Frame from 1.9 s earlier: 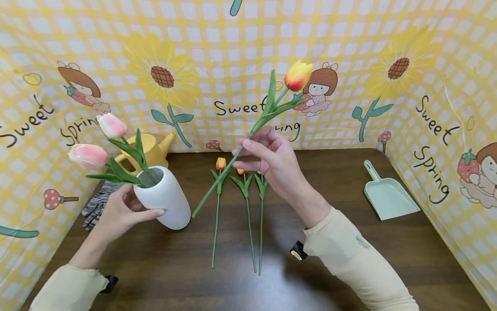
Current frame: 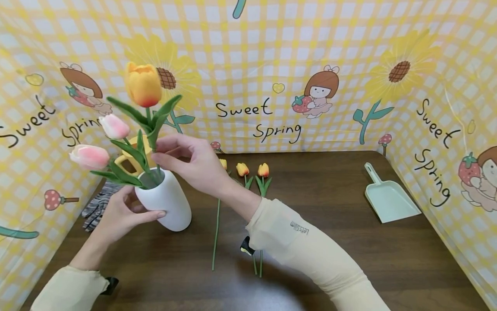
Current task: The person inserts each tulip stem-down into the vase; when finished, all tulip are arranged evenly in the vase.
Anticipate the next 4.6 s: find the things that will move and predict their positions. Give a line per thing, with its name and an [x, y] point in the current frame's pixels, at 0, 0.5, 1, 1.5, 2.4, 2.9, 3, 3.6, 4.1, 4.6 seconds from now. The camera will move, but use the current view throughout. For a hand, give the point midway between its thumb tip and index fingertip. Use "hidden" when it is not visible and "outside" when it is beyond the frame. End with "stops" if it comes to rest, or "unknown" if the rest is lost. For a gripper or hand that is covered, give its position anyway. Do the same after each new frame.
yellow-orange tulip: [152, 134] [134, 145] [132, 172] [137, 174] stops
yellow-orange tulip: [262, 194] [262, 194] [262, 194] [262, 194] [262, 194] [262, 194] [262, 194] [263, 207] [265, 208] [260, 208]
right hand: [147, 155] [138, 162] [139, 164] [147, 158] [220, 171] [255, 203] [257, 206] [255, 208] [254, 211] [253, 212]

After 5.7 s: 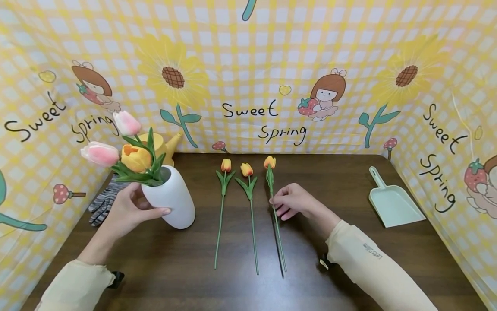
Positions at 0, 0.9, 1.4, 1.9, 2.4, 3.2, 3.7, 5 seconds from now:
yellow-orange tulip: [274, 204] [278, 179] [275, 171] [269, 148] [253, 127] [225, 130] [196, 132] [140, 141]
right hand: [263, 202] [272, 173] [270, 167] [266, 144] [241, 130] [208, 136] [185, 140] [148, 154]

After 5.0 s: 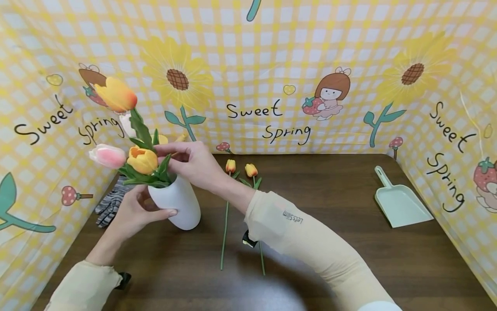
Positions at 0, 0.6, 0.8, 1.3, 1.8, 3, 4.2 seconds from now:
yellow-orange tulip: [145, 143] [151, 153] stops
yellow-orange tulip: [255, 187] [255, 187] [255, 187] [255, 187] [255, 187] [258, 208] [258, 210]
right hand: [154, 156] [159, 157] [167, 155] [213, 155] [247, 189] [245, 214] [248, 215]

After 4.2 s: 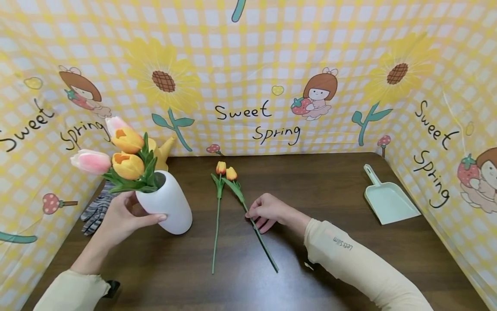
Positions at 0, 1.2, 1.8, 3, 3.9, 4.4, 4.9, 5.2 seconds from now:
yellow-orange tulip: [248, 213] [268, 209] [276, 204] [264, 176] [247, 141] [222, 137] [194, 143] [182, 141]
right hand: [240, 217] [256, 203] [264, 201] [255, 176] [235, 145] [209, 142] [181, 150] [171, 149]

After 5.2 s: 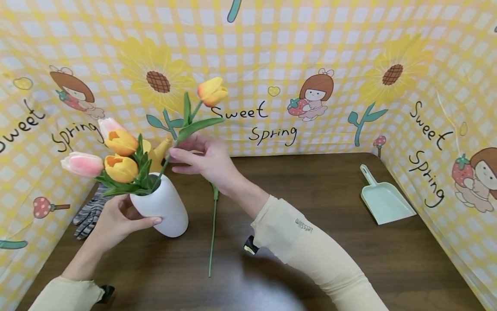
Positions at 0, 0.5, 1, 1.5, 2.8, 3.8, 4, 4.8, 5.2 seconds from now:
yellow-orange tulip: [177, 143] [162, 148] [153, 163] stops
right hand: [166, 151] [154, 163] [154, 165] [164, 163] [205, 193] [205, 210] [205, 210] [207, 214] [208, 213]

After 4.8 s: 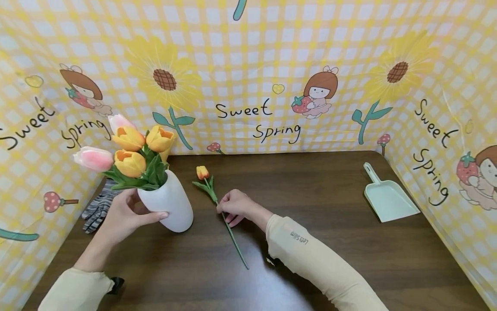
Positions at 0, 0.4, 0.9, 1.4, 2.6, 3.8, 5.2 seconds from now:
yellow-orange tulip: [219, 208] [222, 208] [229, 210] [237, 196] [259, 183] [250, 148] [197, 140]
right hand: [212, 210] [213, 209] [217, 206] [227, 193] [247, 185] [230, 150] [181, 151]

